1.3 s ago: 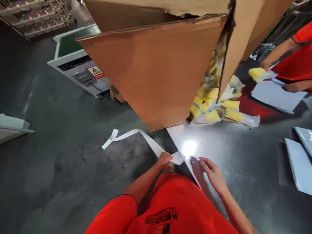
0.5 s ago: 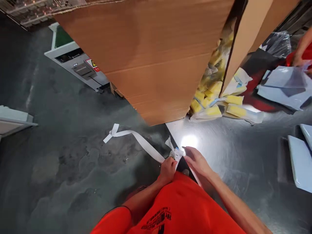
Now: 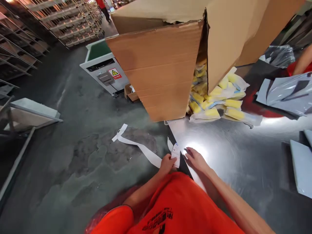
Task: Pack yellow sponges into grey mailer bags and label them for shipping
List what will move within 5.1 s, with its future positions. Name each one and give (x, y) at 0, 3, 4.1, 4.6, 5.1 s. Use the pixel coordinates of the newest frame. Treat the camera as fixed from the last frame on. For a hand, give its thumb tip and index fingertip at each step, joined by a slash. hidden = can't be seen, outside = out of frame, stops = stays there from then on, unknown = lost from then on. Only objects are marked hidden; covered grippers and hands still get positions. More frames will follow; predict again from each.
long white strip of shipping labels: (153, 157) (166, 156) (156, 156) (169, 158) (186, 160)
white shipping label: hidden (202, 164) (200, 142) (188, 128) (186, 136)
grey mailer bag: hidden (203, 142) (199, 146) (188, 127) (185, 138)
grey mailer bag: hidden (247, 162) (247, 162) (247, 162) (230, 168)
left hand: (175, 156)/(174, 160) (192, 171)/(190, 173) (175, 170)/(172, 171) unknown
right hand: (186, 154)/(185, 149) (209, 157)/(208, 159) (205, 139)/(204, 136) (188, 136)/(191, 127) (204, 149)/(203, 140)

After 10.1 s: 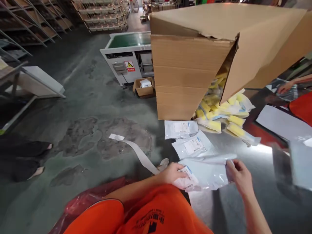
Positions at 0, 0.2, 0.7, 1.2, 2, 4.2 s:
long white strip of shipping labels: hidden (158, 156) (150, 141) (150, 140) (151, 137) (200, 159)
grey mailer bag: (209, 172) (192, 142) (193, 147) (191, 146) (195, 141) (195, 141)
grey mailer bag: (301, 162) (301, 162) (301, 162) (301, 162) (301, 162) (295, 174)
right hand: (225, 160)/(226, 162) (209, 131)/(210, 133) (204, 127)/(206, 126) (190, 127)/(192, 125) (186, 142)/(186, 147) (262, 162)/(260, 156)

